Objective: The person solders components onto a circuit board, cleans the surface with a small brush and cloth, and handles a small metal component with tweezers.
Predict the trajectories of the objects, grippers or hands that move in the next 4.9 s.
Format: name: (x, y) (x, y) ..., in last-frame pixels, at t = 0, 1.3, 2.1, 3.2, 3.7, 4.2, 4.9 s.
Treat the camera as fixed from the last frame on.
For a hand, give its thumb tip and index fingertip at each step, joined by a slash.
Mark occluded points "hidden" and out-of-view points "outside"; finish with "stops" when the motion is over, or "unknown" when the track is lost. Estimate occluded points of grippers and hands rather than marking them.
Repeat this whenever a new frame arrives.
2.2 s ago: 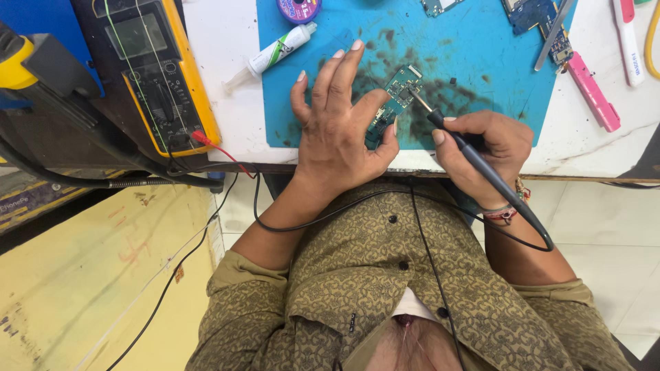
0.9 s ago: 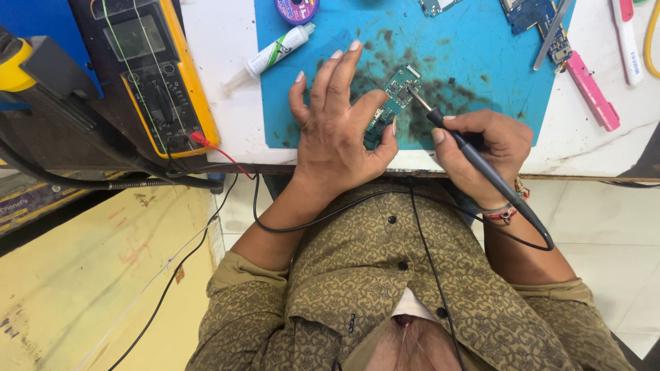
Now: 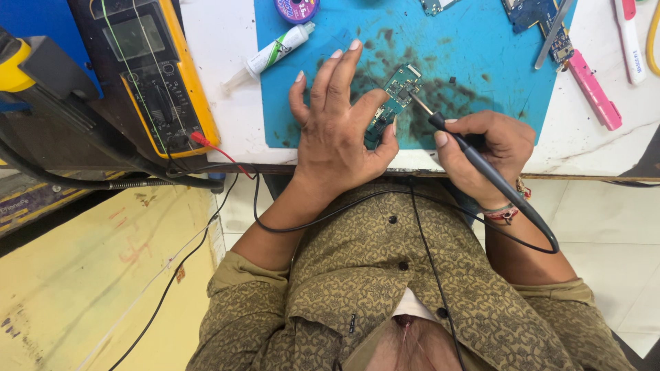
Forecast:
soldering iron: (481, 164) (483, 163) (482, 161) (449, 149) hidden hidden hidden
green circuit board: (393, 101) (394, 101) (394, 100) (383, 110) (390, 109) (394, 106) (400, 102)
white and pink toothbrush: (628, 23) (628, 23) (628, 23) (628, 23) (628, 23) (628, 23) (555, 79)
left hand: (392, 127)/(378, 102) (392, 127)/(379, 102) (392, 127)/(379, 102) (387, 127)/(373, 101) (386, 127)/(379, 98) (397, 141)/(390, 87) (402, 125)/(388, 92)
right hand: (444, 128)/(452, 124) (447, 128)/(457, 124) (447, 126)/(456, 121) (396, 108)/(417, 96) unknown

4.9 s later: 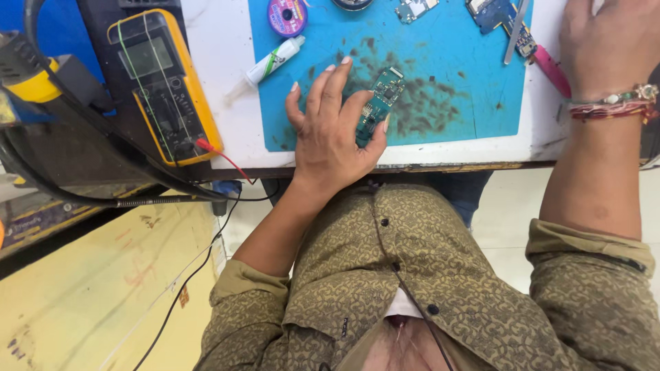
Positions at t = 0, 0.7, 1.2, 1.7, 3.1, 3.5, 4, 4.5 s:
green circuit board: (378, 104) (379, 101) (378, 105) (379, 99) (379, 95) (383, 87) stops
white and pink toothbrush: (503, 67) (460, 112) (402, 87) (416, 103) (416, 93) (456, 89) (448, 90) (439, 93)
left hand: (382, 124)/(367, 96) (384, 121)/(369, 92) (384, 117)/(370, 90) (385, 114)/(371, 89) (386, 109)/(369, 87) (386, 106)/(368, 84) (385, 108)/(365, 76) (383, 107)/(366, 78)
right hand: (588, 4)/outside (449, 115)/(443, 91) (429, 121)/(409, 92) (438, 134)/(416, 102) (438, 128)/(416, 90) (477, 116)/(467, 97) (458, 106)/(459, 96) (448, 105)/(449, 94)

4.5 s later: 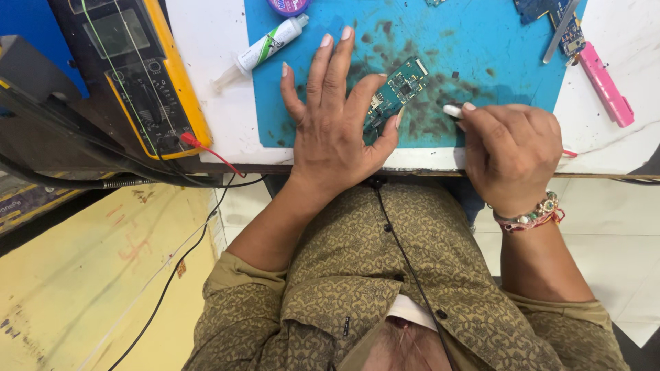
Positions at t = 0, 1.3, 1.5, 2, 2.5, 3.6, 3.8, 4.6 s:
white and pink toothbrush: (460, 113) (417, 98) (407, 81) (413, 96) (420, 95) (422, 94) (414, 73) (434, 107)
right hand: (466, 119)/(469, 110) (428, 118)/(420, 106) (422, 112)/(413, 99) (424, 114)/(416, 100) (428, 116)/(422, 99) (430, 114)/(425, 100) (427, 104)/(421, 92) (445, 124)/(444, 116)

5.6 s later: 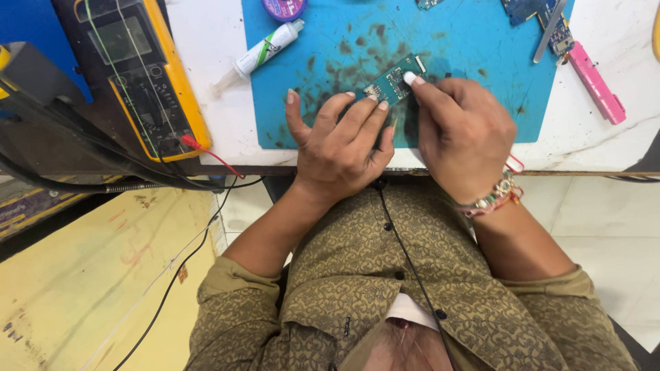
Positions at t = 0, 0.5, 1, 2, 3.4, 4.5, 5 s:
white and pink toothbrush: (411, 78) (411, 85) (425, 101) (648, 30) stops
metal tweezers: (550, 28) (550, 28) (550, 28) hidden (559, 51) (444, 20) (452, 16)
left hand: (386, 128)/(381, 104) (387, 122)/(385, 101) (388, 121)/(387, 101) (386, 114)/(390, 86) (380, 24)/outside unknown
right hand: (426, 103)/(418, 89) (422, 105)/(412, 89) (438, 113)/(431, 101) outside/(595, 3) (520, 38)/(529, 17) (409, 5)/outside outside

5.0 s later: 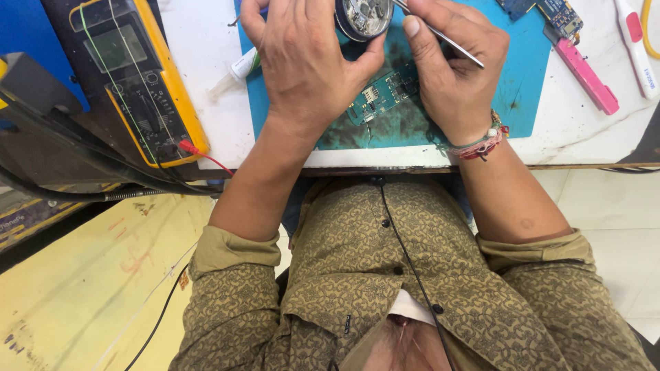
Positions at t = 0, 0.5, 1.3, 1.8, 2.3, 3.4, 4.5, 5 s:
metal tweezers: (438, 34) (508, 85) (440, 138) (435, 142) (430, 139) stops
right hand: outside (487, 81)/(495, 59) (424, 123)/(426, 115) (426, 134)/(419, 122) stops

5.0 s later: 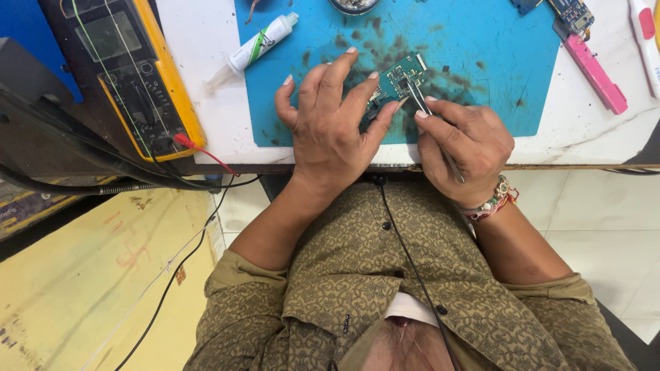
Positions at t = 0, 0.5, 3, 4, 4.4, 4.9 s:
soldering iron: hidden hidden hidden (536, 170) (530, 166) (498, 188)
metal tweezers: (435, 130) (460, 132) (535, 38) stops
left hand: (394, 108)/(371, 80) (393, 108)/(368, 83) (256, 98)/(259, 85) unknown
right hand: (427, 126)/(422, 114) (450, 116)/(453, 104) (465, 131)/(485, 121) (530, 144)/(536, 132) (511, 134)/(513, 128) (490, 171)/(480, 166)

